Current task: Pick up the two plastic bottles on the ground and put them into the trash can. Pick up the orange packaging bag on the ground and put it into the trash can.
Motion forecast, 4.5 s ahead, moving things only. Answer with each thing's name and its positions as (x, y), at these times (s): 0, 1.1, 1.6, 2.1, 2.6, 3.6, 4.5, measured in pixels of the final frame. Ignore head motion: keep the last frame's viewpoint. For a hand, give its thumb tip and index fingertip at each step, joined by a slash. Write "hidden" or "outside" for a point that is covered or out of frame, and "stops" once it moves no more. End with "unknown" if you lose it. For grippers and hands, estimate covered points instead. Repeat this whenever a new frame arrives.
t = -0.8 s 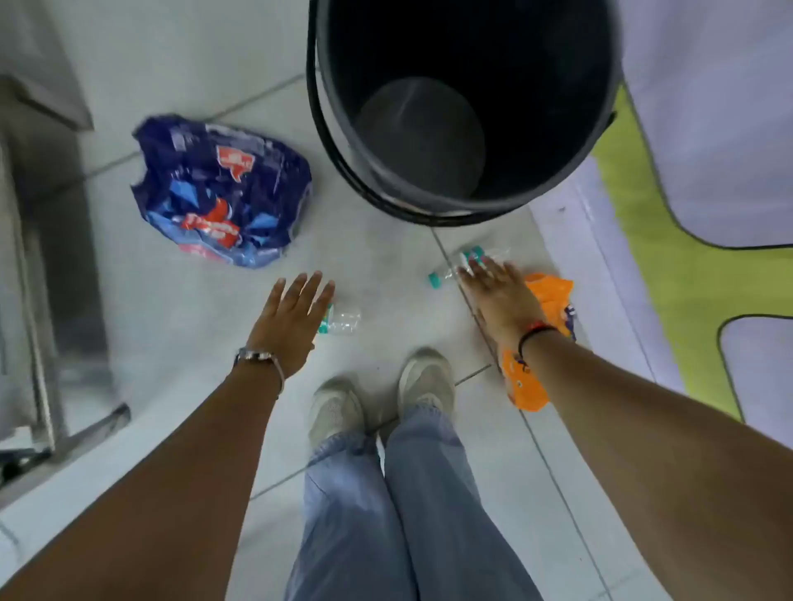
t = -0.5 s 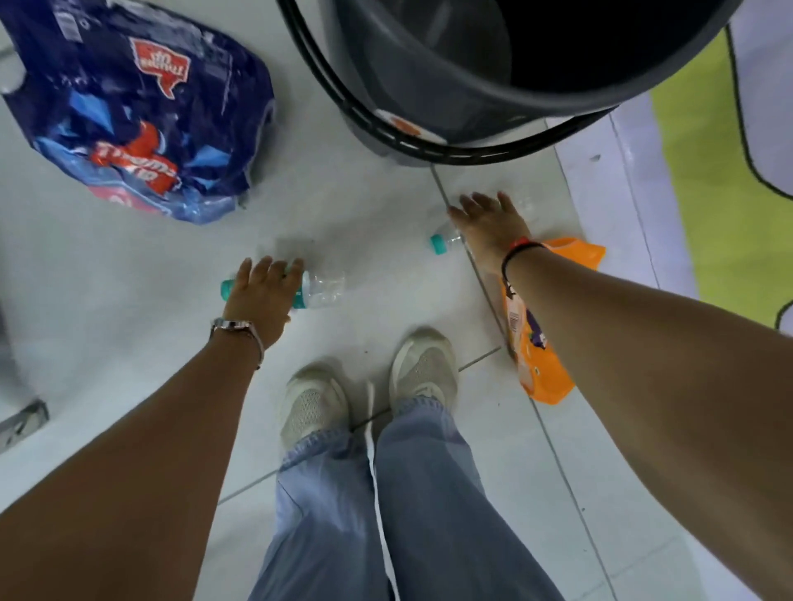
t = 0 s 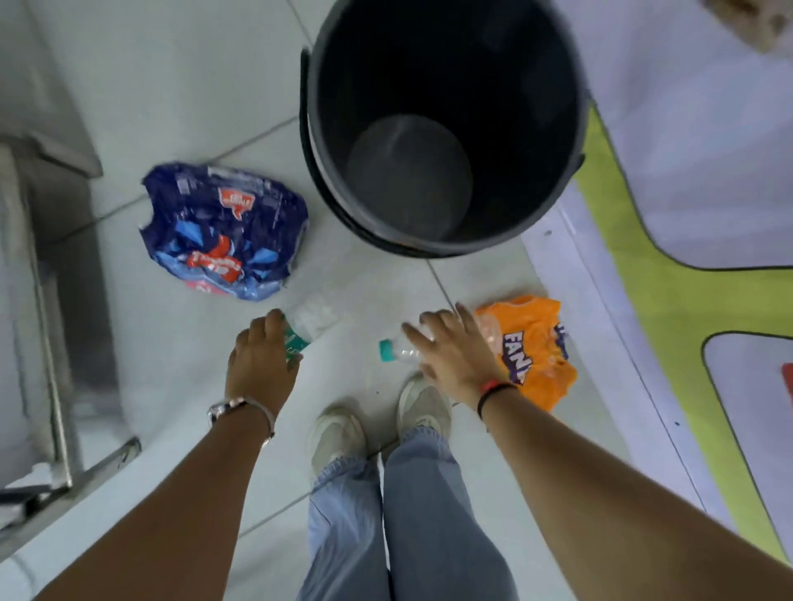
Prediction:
clear plastic bottle with green label: (297, 330) (393, 169) (393, 169) (393, 169) (393, 169) (393, 169) hidden
clear plastic bottle with green label: (440, 343) (433, 191) (433, 191) (433, 191) (433, 191) (433, 191) hidden
orange Fanta packaging bag: (527, 351) (527, 351) (541, 345) (383, 319) (207, 200) (137, 147) (459, 97)
blue Thums Up packaging bag: (226, 230) (226, 230) (226, 230) (226, 230) (226, 230) (203, 235) (418, 197)
left hand: (293, 363)/(276, 321) (557, 267)/(563, 214) (496, 329)/(500, 329) (323, 356)/(328, 355) (156, 252)/(176, 219) (171, 299)/(139, 203) (404, 184)/(416, 97)
right hand: (436, 380)/(419, 334) (579, 319)/(602, 303) (515, 389)/(520, 365) (414, 385)/(401, 362) (258, 251)/(249, 223) (221, 181)/(216, 184) (487, 165)/(477, 170)

